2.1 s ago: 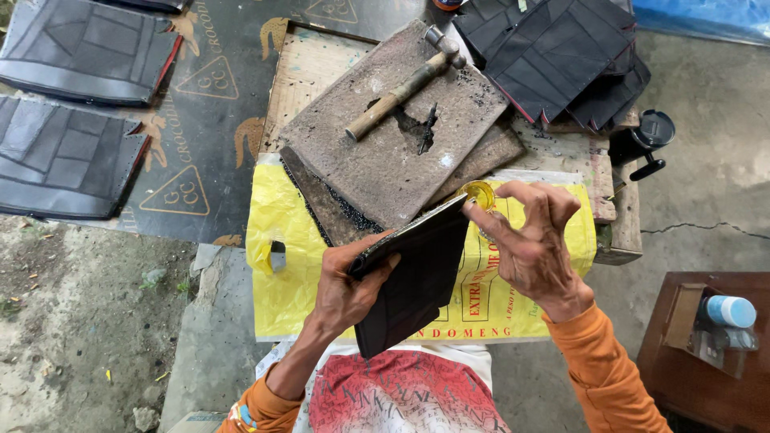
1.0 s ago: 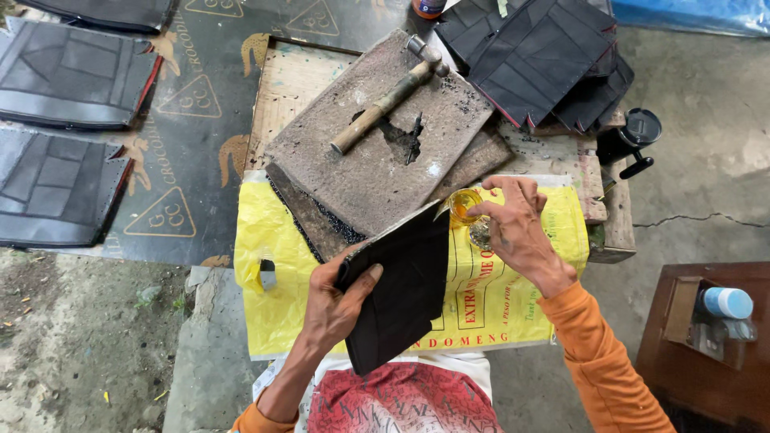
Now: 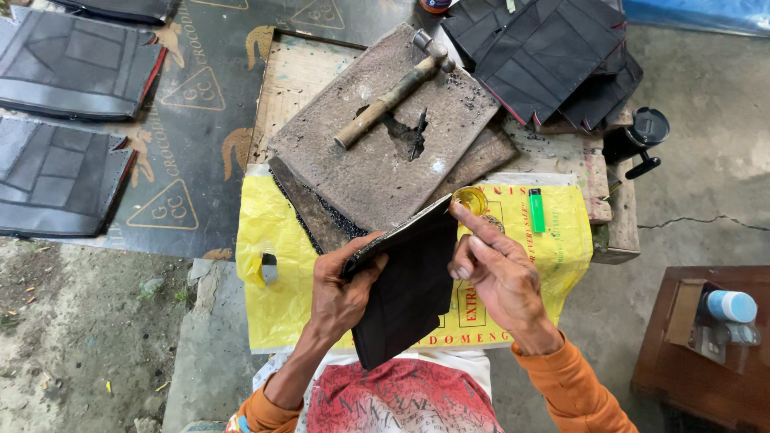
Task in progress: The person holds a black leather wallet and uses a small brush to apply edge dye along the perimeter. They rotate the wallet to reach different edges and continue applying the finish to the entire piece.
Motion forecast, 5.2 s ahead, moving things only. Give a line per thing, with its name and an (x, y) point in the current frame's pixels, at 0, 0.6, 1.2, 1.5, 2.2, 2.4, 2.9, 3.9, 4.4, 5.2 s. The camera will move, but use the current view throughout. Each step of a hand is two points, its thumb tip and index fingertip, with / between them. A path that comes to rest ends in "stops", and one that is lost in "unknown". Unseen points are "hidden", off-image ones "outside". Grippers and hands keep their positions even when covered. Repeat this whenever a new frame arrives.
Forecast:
black leather wallet panel: (402, 283) (401, 270) (405, 271) (405, 271) stops
left hand: (383, 259)/(387, 238) (383, 246)/(383, 225) (385, 248)/(387, 227) (385, 248)/(387, 227) (382, 247)/(384, 228) (382, 245)/(382, 226) (384, 249)/(385, 226) (385, 250)/(387, 229) (383, 243)/(385, 222) (382, 247)/(380, 226)
right hand: (478, 238)/(456, 205) (479, 230)/(446, 202) (486, 217)/(452, 201) (480, 223)/(449, 207) (465, 244)/(451, 190) (467, 253)/(445, 198) (494, 218)/(467, 183) (465, 245)/(454, 190) (460, 255)/(445, 193) (506, 214)/(477, 207)

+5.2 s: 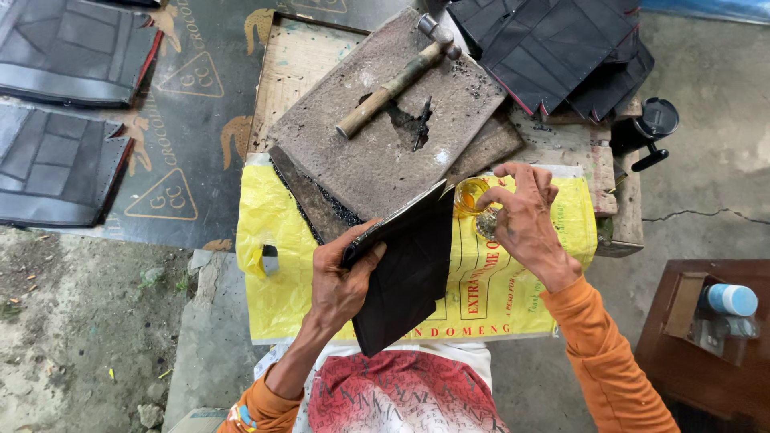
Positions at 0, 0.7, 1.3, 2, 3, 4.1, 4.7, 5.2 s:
black leather wallet panel: (402, 268) (401, 269) (402, 267) (400, 265) (385, 297) (389, 305) stops
left hand: (383, 247)/(381, 227) (382, 246)/(384, 227) (384, 246)/(384, 225) (383, 244)/(385, 222) (364, 242)/(364, 230) (375, 247)/(376, 240) stops
right hand: (509, 213)/(480, 207) (472, 228)/(447, 195) (482, 212)/(453, 181) (470, 228)/(442, 190) (500, 211)/(468, 204) (497, 226)/(464, 213) (488, 230)/(462, 210) (478, 240)/(455, 224)

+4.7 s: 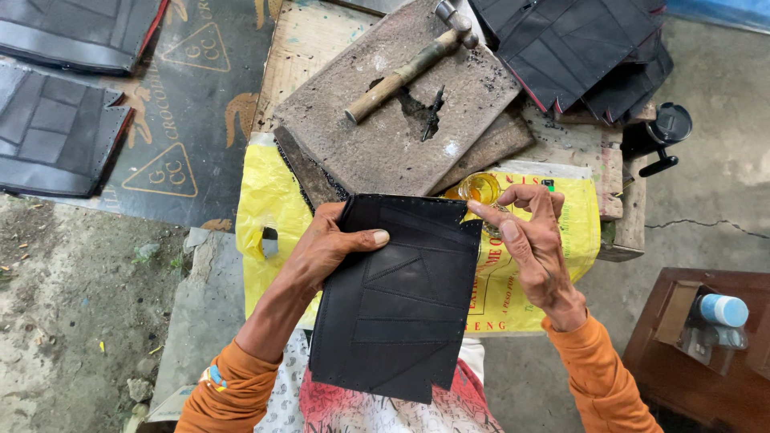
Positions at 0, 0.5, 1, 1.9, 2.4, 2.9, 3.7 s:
right hand: (505, 227)/(478, 204) (494, 237)/(470, 218) (483, 238)/(466, 223) (509, 236)/(481, 219) (499, 229)/(474, 211) (518, 219)/(488, 211) (507, 222)/(480, 214)

